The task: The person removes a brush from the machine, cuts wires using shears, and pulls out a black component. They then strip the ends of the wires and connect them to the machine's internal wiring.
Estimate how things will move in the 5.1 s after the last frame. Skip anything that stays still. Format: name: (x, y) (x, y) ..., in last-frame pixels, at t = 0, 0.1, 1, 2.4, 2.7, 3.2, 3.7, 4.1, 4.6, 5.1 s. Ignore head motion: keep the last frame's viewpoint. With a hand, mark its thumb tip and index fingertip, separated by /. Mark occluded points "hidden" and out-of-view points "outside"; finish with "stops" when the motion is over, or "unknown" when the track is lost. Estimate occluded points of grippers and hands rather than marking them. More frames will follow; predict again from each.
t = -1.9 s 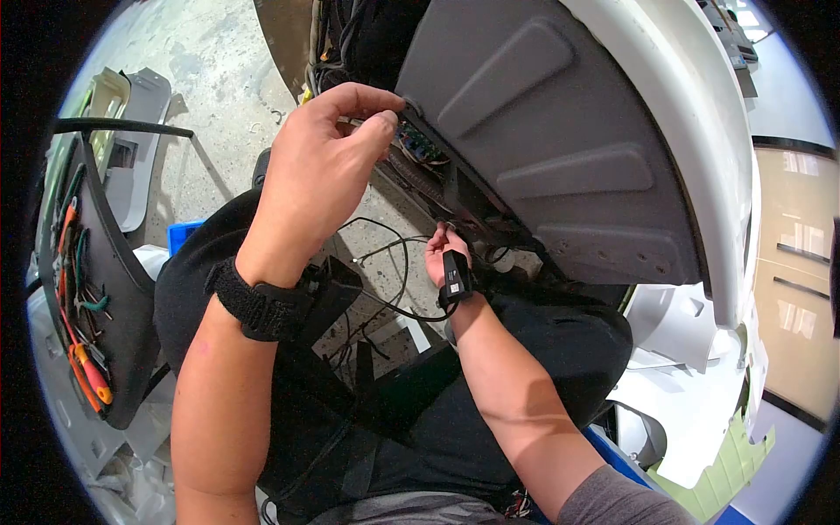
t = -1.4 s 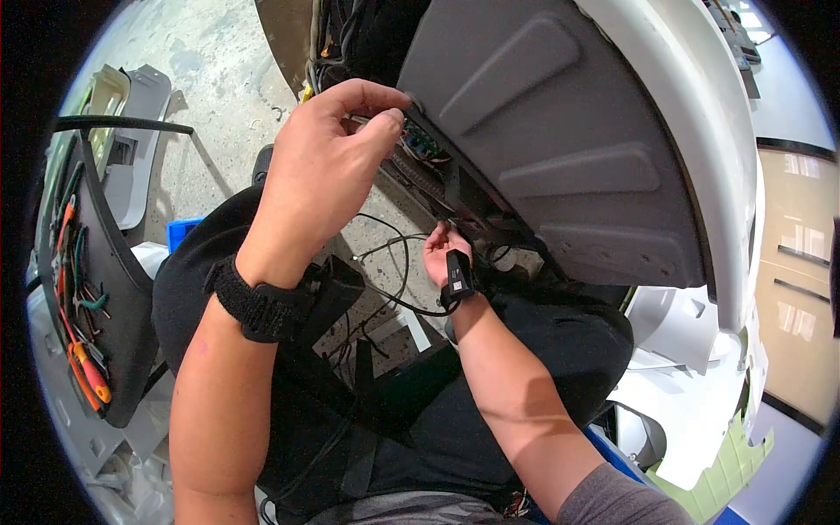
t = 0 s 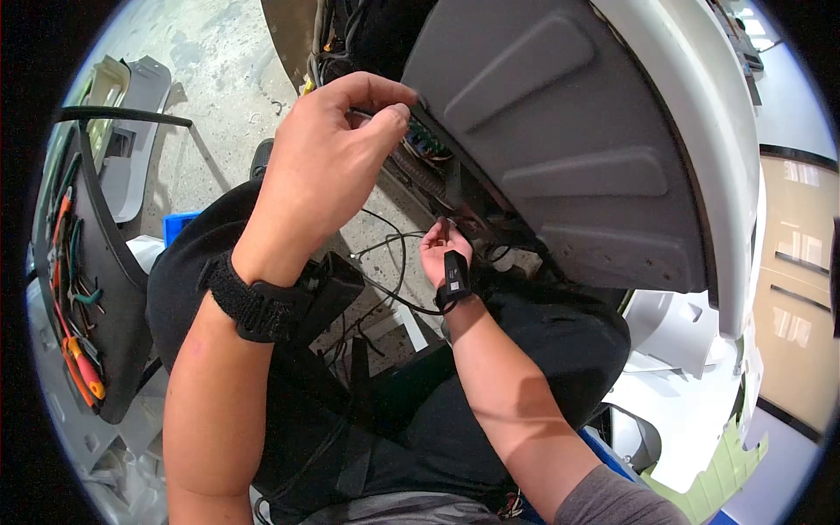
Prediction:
small white-capped fastener: hidden hidden hidden hidden hidden (430, 228) (468, 235) (472, 235) (448, 229) (439, 227)
left hand: (401, 110)/(403, 104) (402, 111)/(404, 105) (402, 113)/(407, 104) (401, 114)/(409, 106) (406, 114)/(407, 110) (424, 164)/(422, 149) (463, 251)/(450, 231) (475, 251)/(459, 228) (448, 245)/(430, 227) (433, 236)/(422, 215)
right hand: (451, 224)/(447, 221) (451, 225)/(446, 222) (451, 225)/(445, 222) (447, 223)/(446, 222) (444, 225)/(443, 224) (420, 233)/(421, 225) (460, 249)/(457, 237) (466, 250)/(470, 237) (482, 251)/(483, 240) (485, 258)/(487, 248)

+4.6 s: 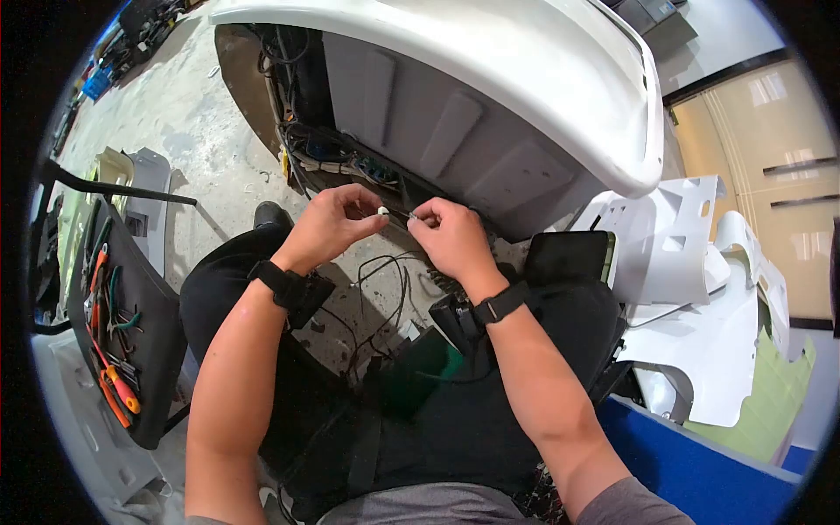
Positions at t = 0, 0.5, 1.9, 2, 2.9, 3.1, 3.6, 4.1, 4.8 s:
small white-capped fastener: (383, 211) (381, 214) (220, 122) (199, 131) (201, 130) (198, 138) (212, 127) hidden hidden
left hand: (384, 221)/(372, 214) (375, 219)/(368, 211) (214, 127)/(220, 127) (188, 135)/(195, 134) (189, 130)/(199, 135) (184, 140)/(194, 143) (199, 129)/(206, 133) (247, 119)/(262, 119) (344, 205)/(374, 195)
right hand: (415, 222)/(419, 217) (419, 226)/(424, 222) (347, 249)/(351, 249) (347, 244)/(351, 243) (345, 240)/(347, 238) (352, 239)/(351, 237) (346, 242)/(350, 241) (361, 248)/(363, 247) (357, 226)/(356, 210)

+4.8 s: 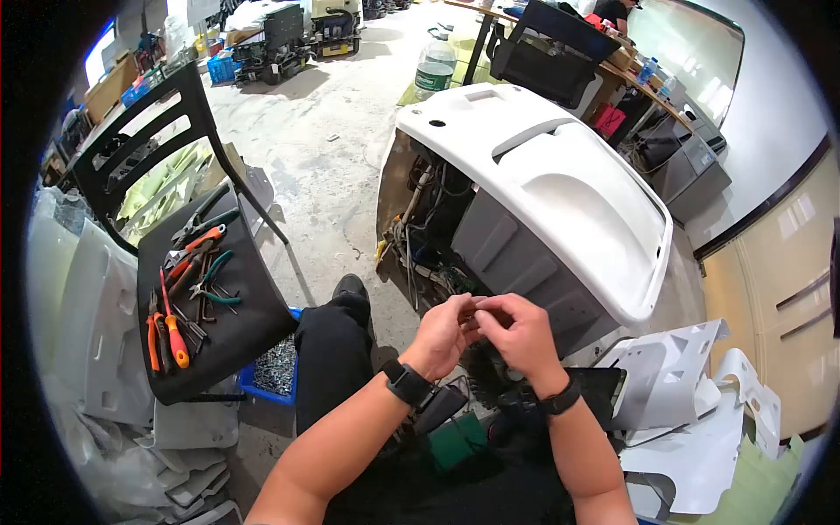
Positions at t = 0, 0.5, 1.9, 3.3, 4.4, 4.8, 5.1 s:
left hand: (471, 300)/(488, 301) (299, 316)/(313, 308) (314, 304)/(322, 297) (436, 280)/(442, 275) (427, 276)/(433, 272) (424, 278)/(431, 275) (440, 274)/(445, 267)
right hand: (485, 313)/(485, 305) (474, 316)/(473, 314) (479, 360)/(476, 362) (604, 270)/(607, 261) (609, 273)/(626, 252) (596, 292)/(615, 271) (606, 305)/(635, 279)

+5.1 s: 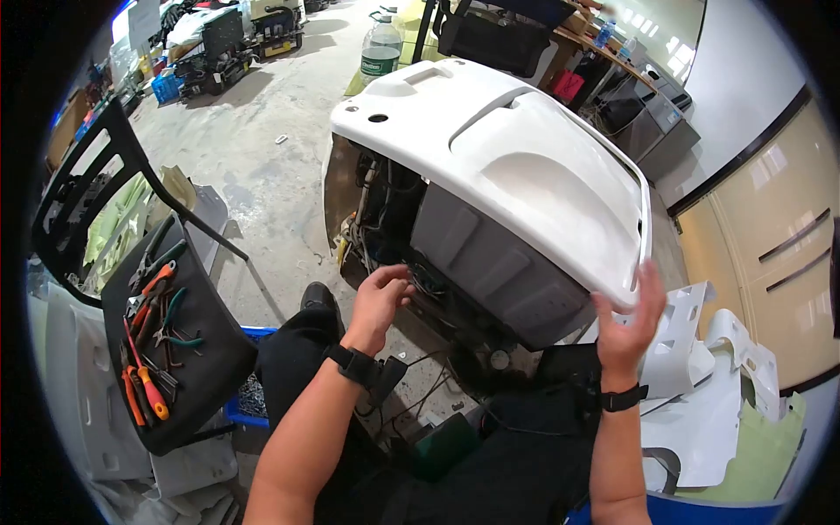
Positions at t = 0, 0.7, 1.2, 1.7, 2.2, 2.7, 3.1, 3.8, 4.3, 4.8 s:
looped gray cable: (364, 247) (364, 247) (364, 247) (364, 247) (364, 247) (424, 295) (402, 296) (410, 298) (400, 291) (396, 299)
left hand: (400, 280)/(406, 271) (435, 248)/(416, 215) (452, 254)/(438, 218) (442, 281)/(444, 264) (419, 292)/(413, 281) (418, 273)/(418, 274) (409, 292)/(413, 298) (415, 312)/(411, 314) (414, 296)/(405, 301) (405, 294)/(406, 297)
right hand: (590, 297)/(622, 267) (578, 313)/(602, 301) (601, 301)/(621, 286) (628, 293)/(637, 286) (630, 313)/(632, 311) (535, 322)/(535, 321) (514, 320)/(513, 316) (434, 307)/(434, 303) (407, 338)/(407, 343) (447, 347)/(445, 345)

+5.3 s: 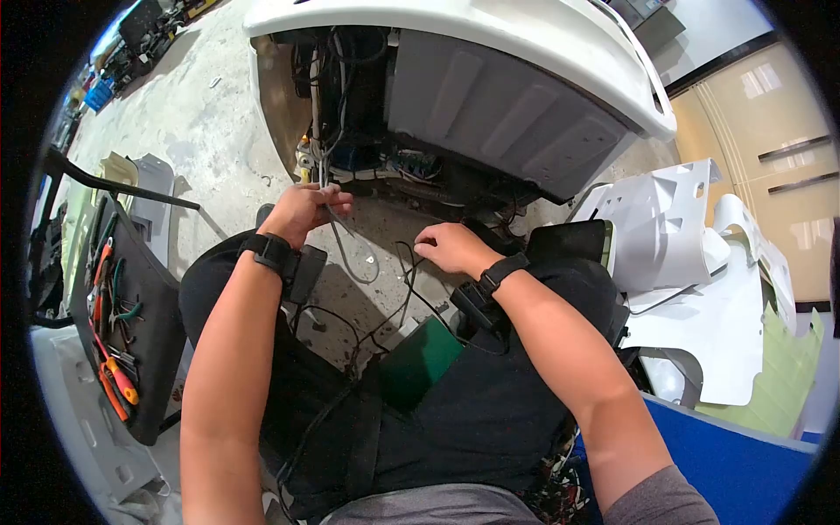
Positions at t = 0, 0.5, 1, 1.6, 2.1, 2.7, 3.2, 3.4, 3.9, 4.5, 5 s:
looped gray cable: (331, 210) (331, 194) (329, 160) stops
left hand: (331, 184)/(338, 189) (332, 191)/(324, 194) (375, 186)/(368, 185) (378, 193)/(373, 187) (375, 184)/(368, 180) (377, 186)/(370, 180) (381, 185)/(374, 181) (378, 184)/(370, 181) (377, 187)/(369, 184) (373, 185)/(367, 181) (371, 182)/(365, 177)
right hand: (419, 248)/(421, 245) (406, 234)/(409, 237) (398, 173)/(385, 181) (399, 167)/(395, 171) (389, 191)/(386, 193) (387, 226)/(387, 237) (400, 216)/(403, 225) (406, 209)/(407, 221) (408, 178)/(403, 186) (415, 170)/(408, 170) (406, 176)/(398, 182)

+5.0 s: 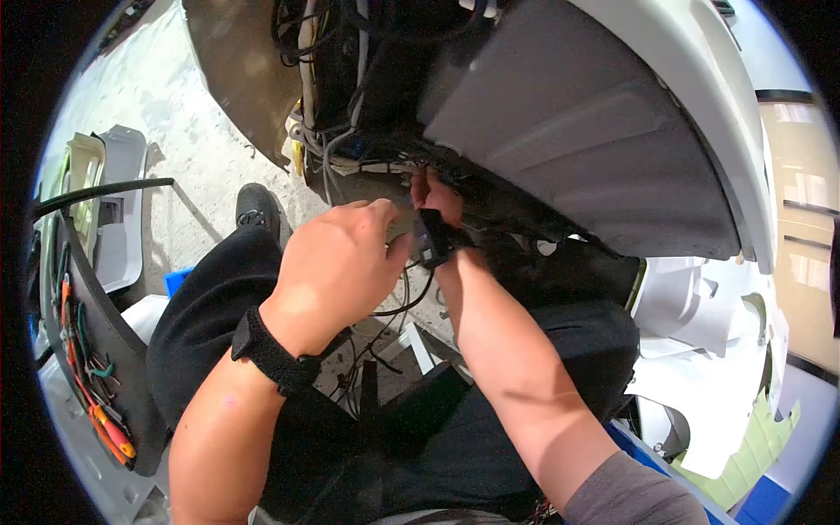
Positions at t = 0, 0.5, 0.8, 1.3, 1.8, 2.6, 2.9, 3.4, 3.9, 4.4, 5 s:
thin white wire with blue connector: hidden (438, 198) (408, 199) (408, 199) (408, 199) (408, 199) (408, 199) (408, 199) (408, 199) (408, 199) hidden
right hand: (428, 172)/(417, 176) (425, 201)/(419, 217) (456, 192)/(447, 199) (444, 180)/(435, 193) (446, 178)/(439, 177) (441, 179)/(435, 182) (448, 173)/(440, 173) (441, 173)/(433, 175) (422, 200)/(423, 200) (414, 244)/(415, 252) (419, 271)/(421, 275)

